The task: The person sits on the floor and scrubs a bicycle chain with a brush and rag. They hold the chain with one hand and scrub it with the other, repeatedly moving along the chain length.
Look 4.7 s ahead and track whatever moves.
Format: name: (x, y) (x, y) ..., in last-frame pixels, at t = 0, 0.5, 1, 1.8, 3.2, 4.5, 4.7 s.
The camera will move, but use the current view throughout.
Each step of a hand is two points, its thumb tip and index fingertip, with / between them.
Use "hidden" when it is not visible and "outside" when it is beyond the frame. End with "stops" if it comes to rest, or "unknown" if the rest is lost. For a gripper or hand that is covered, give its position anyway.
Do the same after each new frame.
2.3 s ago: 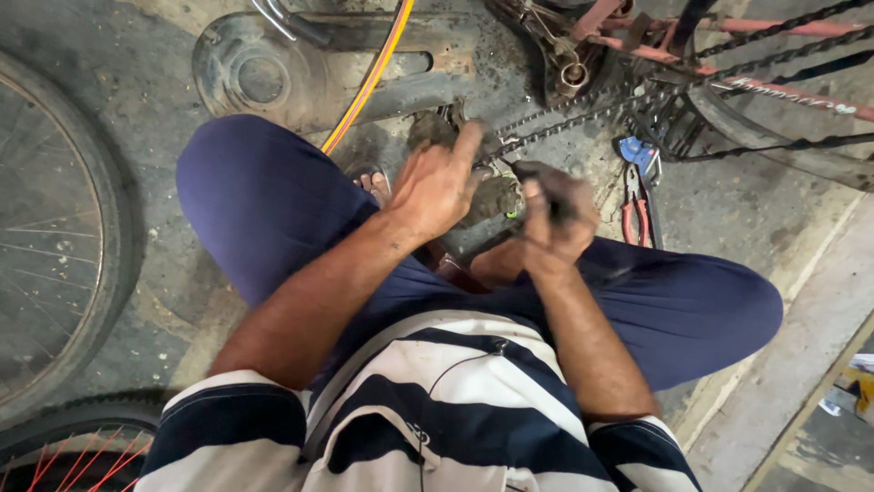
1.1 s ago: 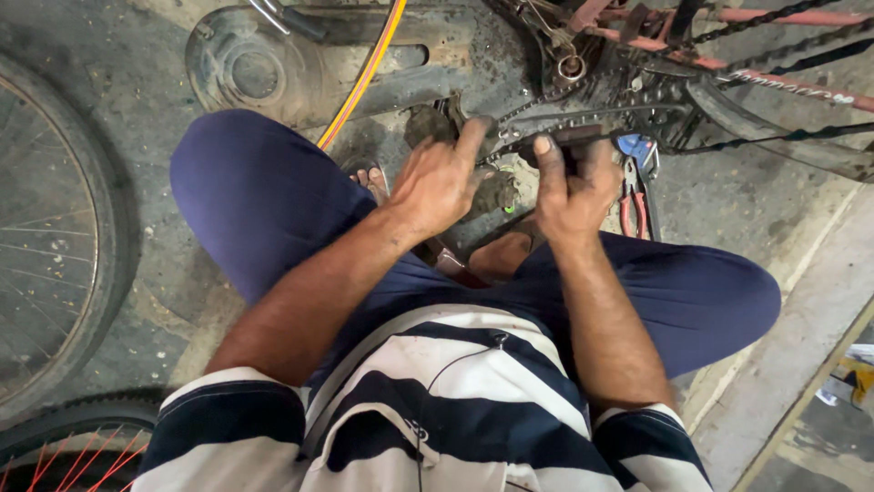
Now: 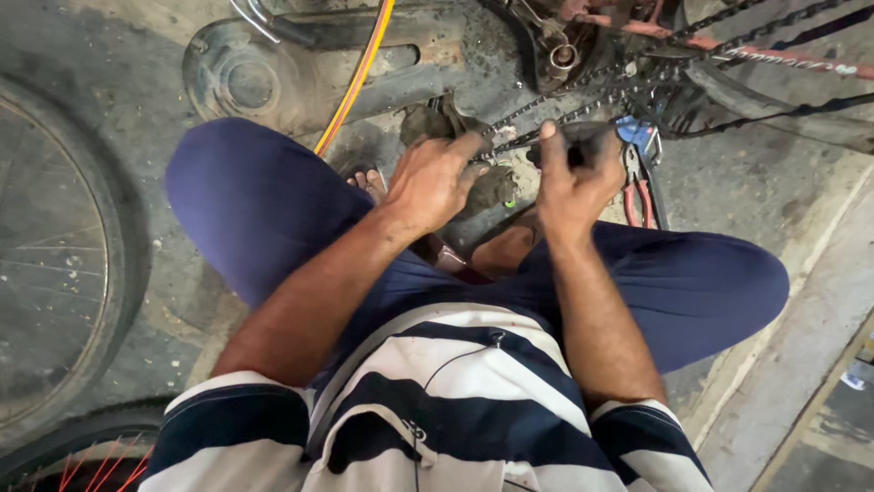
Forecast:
bicycle chain: (587, 108) (582, 105) (578, 107) (588, 101) (575, 93) (583, 79) (610, 63)
bent metal wire tool: (590, 144) (562, 202) (596, 202) (591, 203) (524, 148) (479, 199) (527, 202)
dark greasy rag: (478, 180) (478, 180) (478, 180) (478, 180) (478, 180) (450, 181) (464, 195)
left hand: (481, 170)/(476, 152) (464, 164)/(474, 149) (474, 167)/(462, 147) (473, 163)/(463, 135) (472, 149)/(464, 97) (438, 79)/(452, 70) (471, 96)/(472, 111)
right hand: (548, 125)/(564, 139) (546, 161)/(547, 161) (544, 170)/(549, 167) (545, 174)/(549, 173) (476, 162)/(480, 151) (451, 213)/(453, 195) (500, 212)/(500, 197)

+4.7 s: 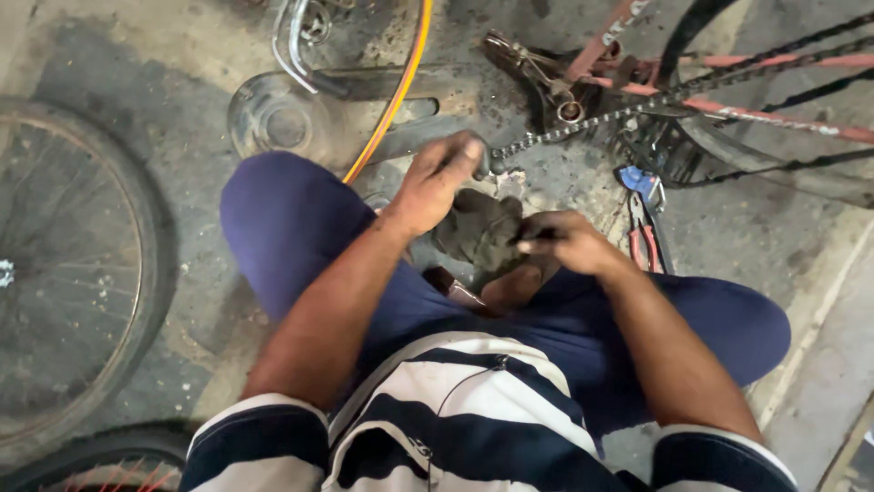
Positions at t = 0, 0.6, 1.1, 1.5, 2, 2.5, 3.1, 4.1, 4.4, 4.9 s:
bicycle chain: (615, 116) (641, 143) (612, 139) (599, 145) (594, 154) (586, 150) (589, 156) (589, 170) (582, 174) (581, 159)
bent metal wire tool: (539, 239) (579, 184) (748, 192) (667, 201) (617, 240) (645, 254) (573, 260) (572, 240) (615, 232) (611, 230)
dark greasy rag: (481, 230) (529, 202) (511, 207) (416, 183) stops
left hand: (492, 141)/(491, 154) (531, 239)/(535, 199) (518, 246)/(511, 206) (506, 227)/(495, 153) (490, 208)/(492, 151) (482, 208)/(486, 148) (483, 215)/(486, 151) (476, 223)/(512, 162) (468, 210)/(501, 152) (472, 216)/(489, 151)
right hand: (514, 248)/(514, 234) (534, 206)/(545, 187) (730, 166)/(731, 179) (621, 204)/(643, 200) (561, 216)/(581, 214) (598, 215)/(613, 222) (529, 224)/(540, 223) (535, 219)/(550, 221) (587, 228)/(605, 230) (563, 217)/(580, 222)

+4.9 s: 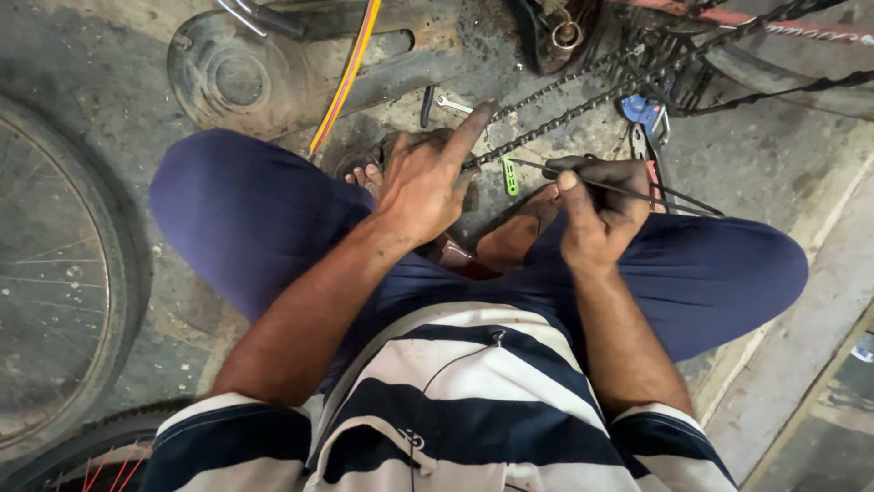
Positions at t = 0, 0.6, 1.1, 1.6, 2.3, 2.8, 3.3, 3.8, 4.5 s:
bicycle chain: (587, 107) (587, 107) (589, 102) (594, 99) (596, 97) (594, 97) (600, 114) (607, 119) (607, 119)
bent metal wire tool: (621, 189) (607, 196) (614, 199) (609, 206) (633, 183) (613, 172) (628, 193) (629, 225) (634, 214)
left hand: (465, 180)/(481, 104) (465, 181)/(482, 104) (461, 176)/(478, 98) (462, 178)/(477, 100) (461, 177)/(480, 103) (462, 178)/(482, 103) (495, 169)/(494, 143) (499, 179)/(509, 161) (499, 183)/(510, 166)
right hand: (567, 176)/(587, 180) (549, 173)/(569, 175) (555, 178)/(579, 181) (551, 175)/(569, 179) (561, 157)/(581, 157) (540, 160)/(559, 158) (563, 176)/(588, 174) (567, 200)/(582, 200) (570, 195)/(588, 193)

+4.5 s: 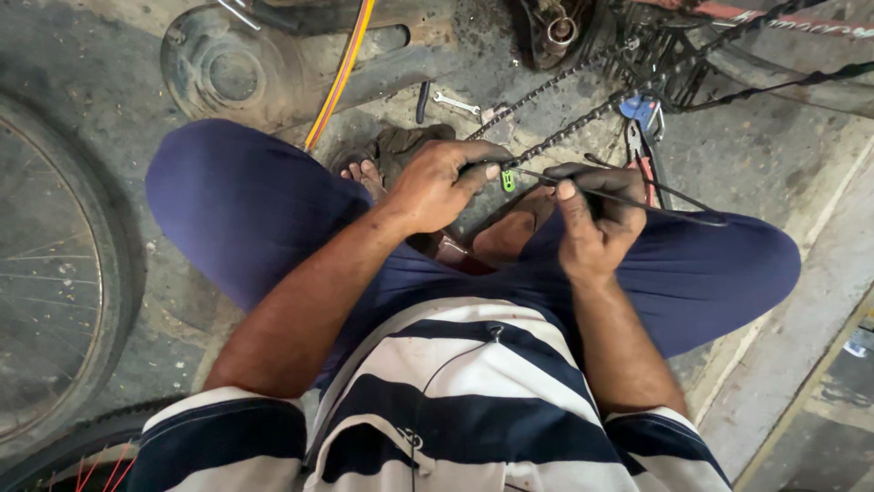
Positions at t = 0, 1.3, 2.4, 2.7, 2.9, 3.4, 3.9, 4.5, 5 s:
bicycle chain: (601, 109) (603, 103) (610, 100) (617, 97) (611, 96) (608, 107) (598, 92) (592, 103) (599, 87)
bent metal wire tool: (628, 204) (608, 245) (562, 234) (619, 158) (592, 209) (570, 230) (621, 206) (606, 197) (558, 230)
left hand: (494, 174)/(505, 158) (495, 169)/(496, 157) (496, 169)/(495, 157) (496, 169)/(497, 154) (501, 171)/(491, 155) (500, 164)/(495, 153) (492, 155)/(484, 149) stops
right hand: (565, 186)/(582, 183) (550, 192)/(567, 196) (522, 189)/(527, 185) (560, 151)/(575, 153) (545, 174)/(548, 160) (543, 207)/(543, 211) (558, 185)/(570, 182) (540, 171)/(550, 170) (524, 181)/(533, 178)

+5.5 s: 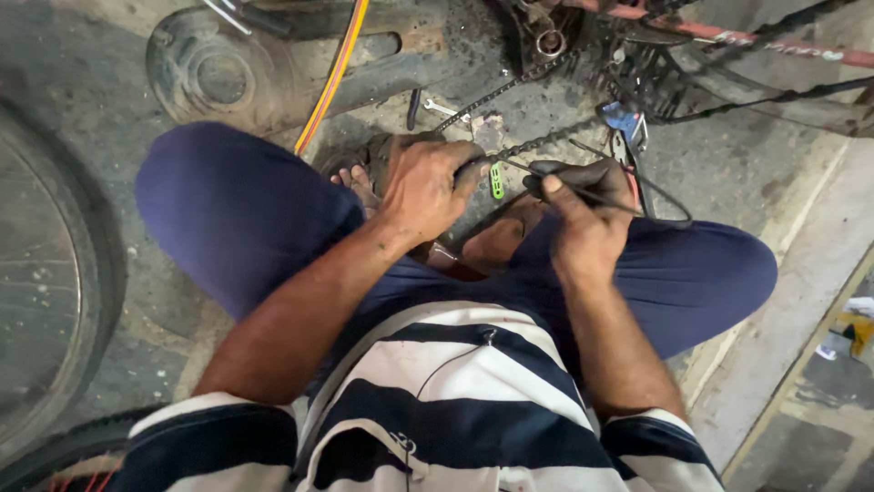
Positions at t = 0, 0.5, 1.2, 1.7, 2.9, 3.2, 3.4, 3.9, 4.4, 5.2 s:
bicycle chain: (594, 122) (582, 103) (586, 95) (600, 104) (601, 118) (596, 95) (599, 101) (600, 105) (600, 111) (602, 96)
bent metal wire tool: (608, 200) (611, 189) (621, 191) (561, 210) (607, 190) (642, 200) (625, 198) (624, 203) (611, 203) (555, 227)
left hand: (481, 171)/(480, 160) (474, 164)/(472, 155) (478, 155)/(472, 147) (483, 168)/(483, 156) (495, 167)/(490, 149) (488, 149)/(480, 141) (489, 156)/(483, 146) stops
right hand: (542, 179)/(558, 180) (570, 182)/(583, 181) (556, 181)/(571, 182) (527, 172)/(537, 172) (549, 169)/(563, 172) (578, 186)/(594, 186) (568, 174)/(584, 178) (560, 176)/(573, 180) (542, 170)/(555, 171) (520, 194)/(528, 189)

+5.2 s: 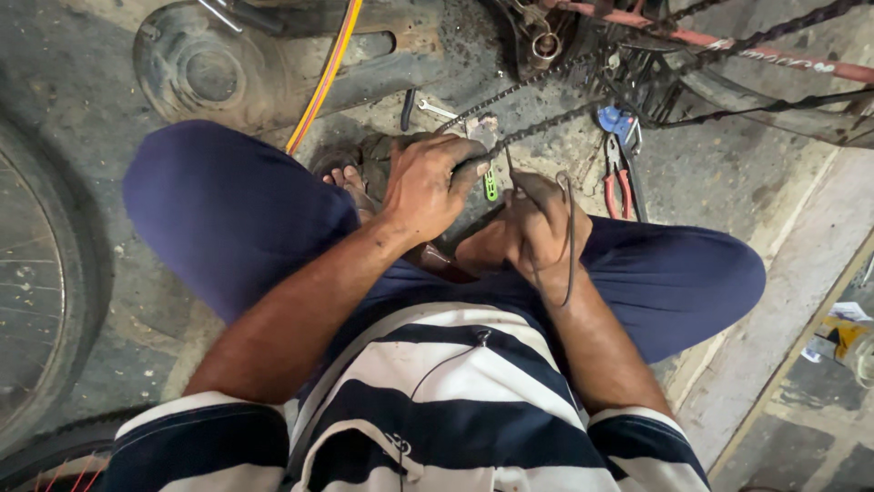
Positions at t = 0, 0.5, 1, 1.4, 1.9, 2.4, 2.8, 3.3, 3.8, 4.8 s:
bicycle chain: (594, 107) (594, 120) (589, 130) (584, 121) (584, 112) (588, 113) (590, 112) (591, 111) (595, 107) (600, 112)
bent metal wire tool: (546, 235) (592, 216) (598, 217) (583, 244) (551, 270) (540, 268) (547, 227) (578, 251) (577, 248) (587, 234)
right hand: (513, 202)/(520, 198) (554, 190)/(569, 193) (565, 198)/(587, 199) (538, 211)/(556, 215) (512, 224)/(514, 224) (512, 229)/(514, 227) (525, 197)/(537, 196) (531, 207)/(546, 212) stops

